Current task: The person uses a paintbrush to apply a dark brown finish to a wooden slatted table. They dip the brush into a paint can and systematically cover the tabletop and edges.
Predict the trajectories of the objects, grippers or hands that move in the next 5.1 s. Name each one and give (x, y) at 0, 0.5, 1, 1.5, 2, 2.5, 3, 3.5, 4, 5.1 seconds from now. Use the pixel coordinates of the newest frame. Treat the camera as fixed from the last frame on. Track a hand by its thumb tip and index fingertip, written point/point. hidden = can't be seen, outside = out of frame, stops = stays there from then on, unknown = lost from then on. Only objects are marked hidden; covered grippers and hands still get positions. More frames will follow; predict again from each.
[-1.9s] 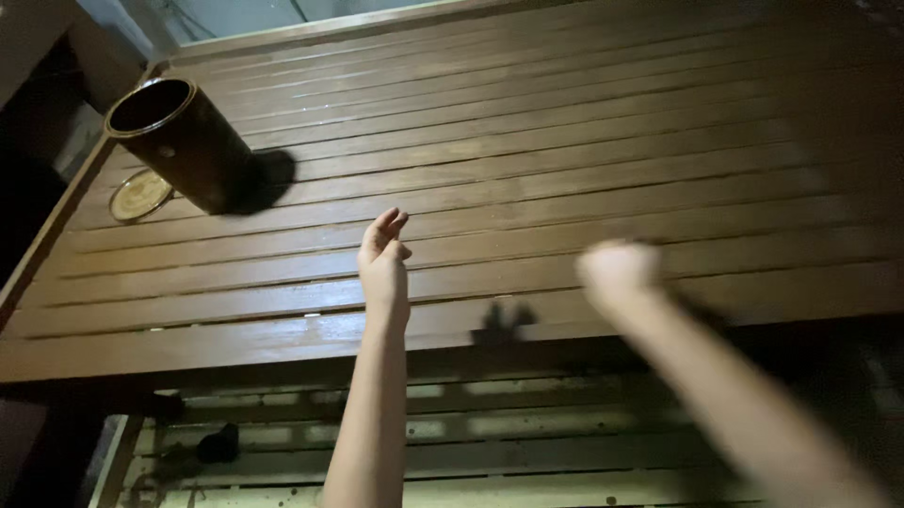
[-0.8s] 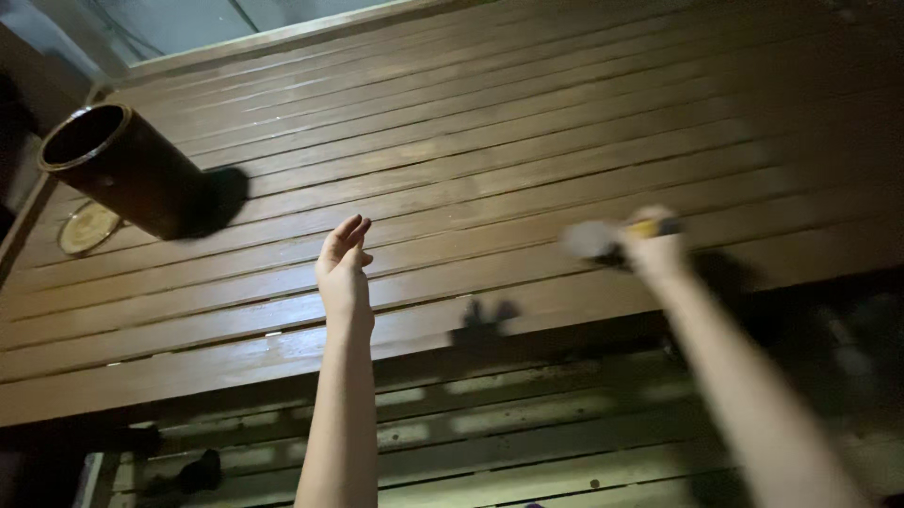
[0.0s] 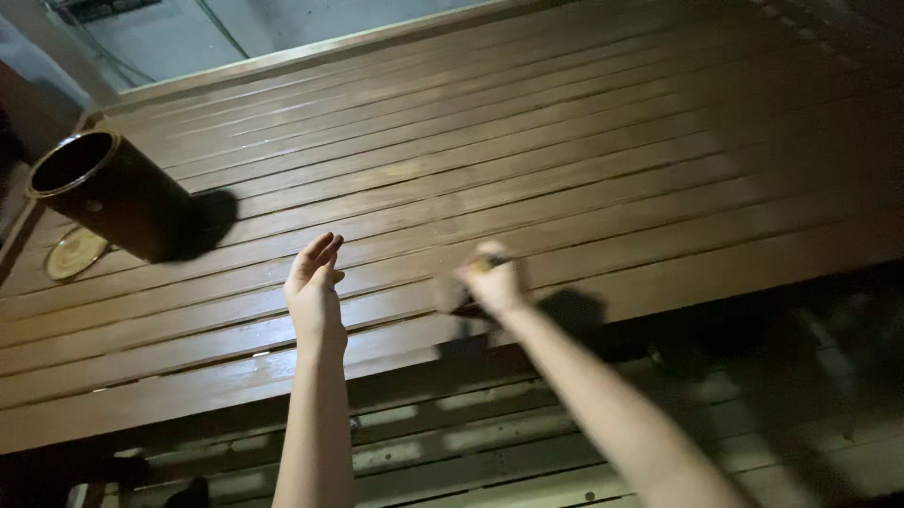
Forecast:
paintbrush with yellow and black handle: (469, 275) (741, 200) (519, 275) (580, 263) (640, 251) (636, 250) (697, 192) (460, 256) (627, 193) (517, 225)
left hand: (331, 257)/(328, 235) (359, 257)/(357, 237) (398, 254)/(399, 224) (427, 260)/(428, 229) (436, 248)/(437, 222) (425, 247)/(422, 216) (400, 239)/(398, 211) (371, 255)/(367, 227) (345, 267)/(340, 240) (306, 303)/(302, 274)
right hand: (459, 272)/(469, 269) (735, 193)/(738, 186) (522, 261)/(524, 259) (739, 252)/(741, 223) (658, 229)/(668, 224) (606, 250)/(596, 238) (721, 165)/(734, 161) (452, 252)/(451, 246) (641, 168)/(651, 167) (541, 196)/(554, 194)

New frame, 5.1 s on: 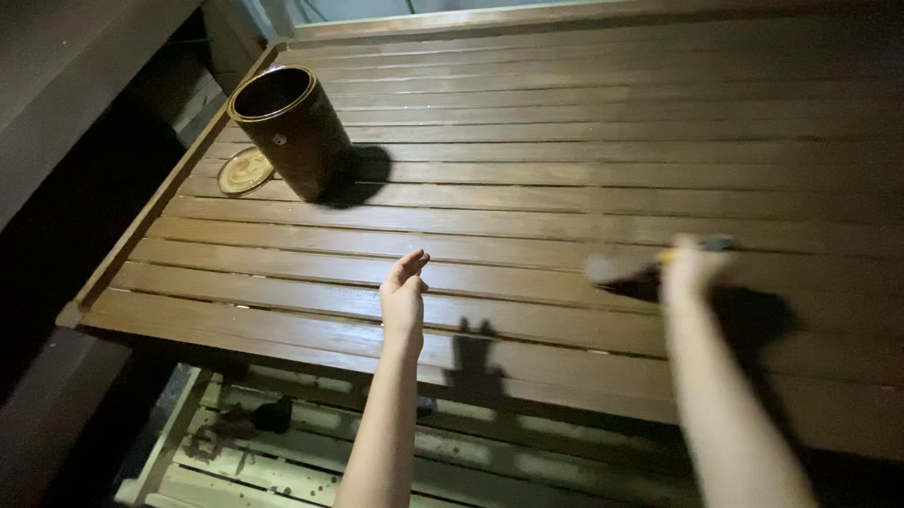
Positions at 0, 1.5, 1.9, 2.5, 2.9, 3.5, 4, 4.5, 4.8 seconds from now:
paintbrush with yellow and black handle: (654, 260) (666, 255) (454, 259) (809, 245) (737, 254) (590, 233) outside (544, 244) (693, 250)
left hand: (417, 279)/(421, 250) (437, 287)/(437, 254) (411, 286)/(411, 260) (499, 275)/(502, 244) (491, 286)/(491, 254) (457, 262)/(457, 238) (509, 254)/(510, 229) (494, 246)/(496, 226) (520, 242)/(523, 221)
right hand: (696, 237)/(714, 239) (682, 259)/(683, 252) (461, 264)/(468, 248) (813, 237)/(828, 237) (724, 239)/(747, 232) (586, 199)/(598, 215) (888, 180)/(892, 180) (522, 228)/(527, 242) (748, 190)/(729, 216)

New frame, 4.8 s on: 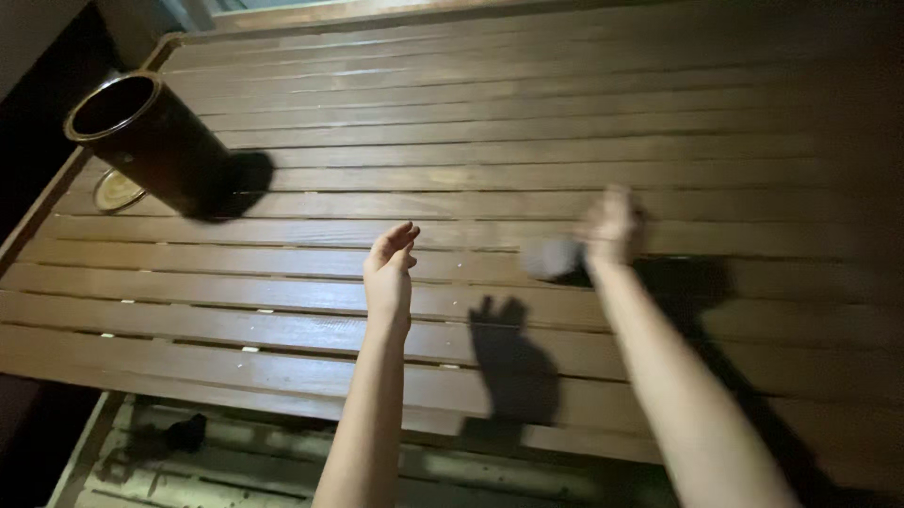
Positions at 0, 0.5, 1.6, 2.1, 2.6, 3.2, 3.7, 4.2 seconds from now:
paintbrush with yellow and black handle: (576, 247) (678, 304) (734, 284) (447, 282) (690, 234) (613, 237) (571, 247) (675, 246)
left hand: (407, 248)/(409, 226) (451, 247)/(457, 221) (448, 254)/(457, 220) (383, 265)/(387, 237) (387, 259)/(392, 235) (389, 257)/(395, 233) (401, 253)/(406, 231) (389, 264)/(394, 239)
right hand: (621, 185)/(607, 212) (696, 319)/(710, 297) (755, 335)/(757, 304) (450, 285)/(448, 286) (660, 258)/(667, 251) (603, 268)/(608, 253) (559, 285)/(562, 271) (642, 264)/(645, 274)

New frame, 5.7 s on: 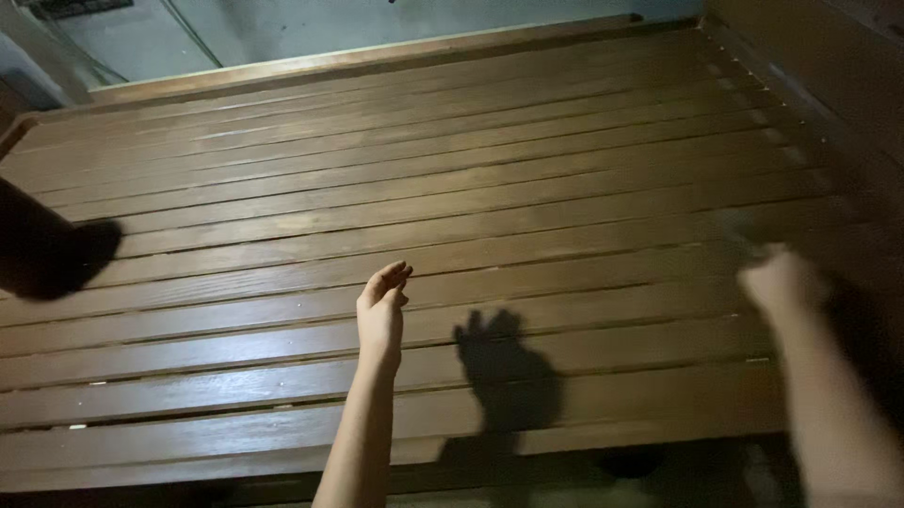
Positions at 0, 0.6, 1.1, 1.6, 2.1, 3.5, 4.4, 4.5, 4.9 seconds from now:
paintbrush with yellow and black handle: (749, 243) (618, 258) (691, 238) (445, 242) (602, 222) (564, 221) (476, 230) (424, 251) (428, 238)
left hand: (398, 286)/(403, 263) (435, 280)/(441, 256) (364, 294)/(369, 264) (296, 299)/(302, 273) (300, 295)/(306, 267) (295, 292)/(301, 267) (281, 299)/(288, 273) (288, 297)/(293, 272) (288, 301)/(292, 276)
right hand: (747, 259)/(750, 249) (638, 303)/(639, 275) (703, 239)/(713, 241) (434, 270)/(439, 268) (594, 249)/(601, 229) (564, 244)/(576, 228) (473, 256)/(485, 248) (441, 270)/(451, 258) (445, 262)/(449, 252)

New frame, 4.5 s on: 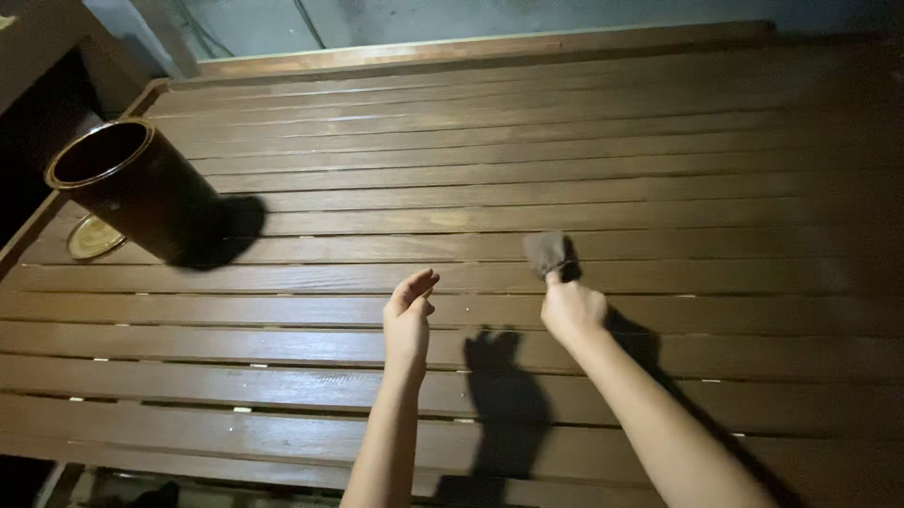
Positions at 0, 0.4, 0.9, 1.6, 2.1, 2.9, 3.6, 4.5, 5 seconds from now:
paintbrush with yellow and black handle: (551, 262) (559, 250) (696, 238) (733, 244) (503, 255) (481, 246) (481, 259) (604, 242) (316, 266)
left hand: (423, 299)/(429, 273) (424, 304)/(428, 277) (377, 318)/(381, 289) (423, 297)/(430, 267) (420, 291)/(425, 267) (384, 294)/(379, 262) (367, 312)/(362, 281) (341, 336)/(338, 305) (268, 333)/(271, 298)
right hand: (571, 285)/(579, 273) (578, 278)/(580, 266) (687, 282)/(709, 266) (703, 272)/(720, 268) (524, 286)/(526, 282) (496, 277)/(499, 268) (492, 294)/(493, 279) (599, 269)/(612, 259) (325, 282)/(333, 278)

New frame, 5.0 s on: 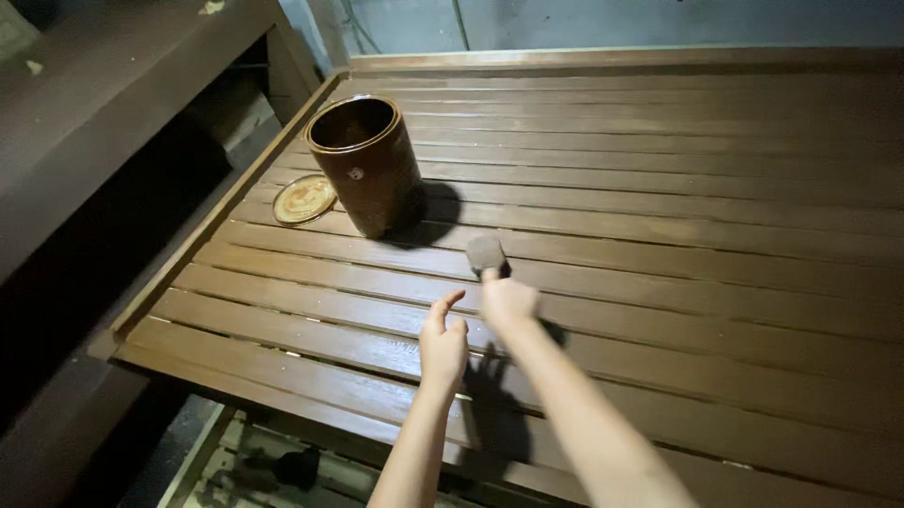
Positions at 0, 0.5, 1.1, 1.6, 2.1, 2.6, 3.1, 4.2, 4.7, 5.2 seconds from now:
paintbrush with yellow and black handle: (487, 264) (619, 273) (685, 306) (776, 326) (651, 258) (582, 250) (714, 238) (703, 266) outside outside
left hand: (460, 326)/(463, 291) (453, 328)/(458, 294) (463, 329)/(469, 293) (475, 327)/(482, 290) (528, 313)/(534, 278) (540, 307)/(544, 277) (539, 311)/(544, 279) (705, 314)/(710, 280) (738, 316)/(738, 282) (733, 316)/(734, 282)
right hand: (497, 282)/(500, 279) (603, 301)/(613, 304) (658, 350)/(672, 338) (772, 363)/(778, 357) (669, 283)/(670, 278) (588, 270)/(586, 258) (697, 266)/(710, 262) (723, 290)/(720, 285) outside outside

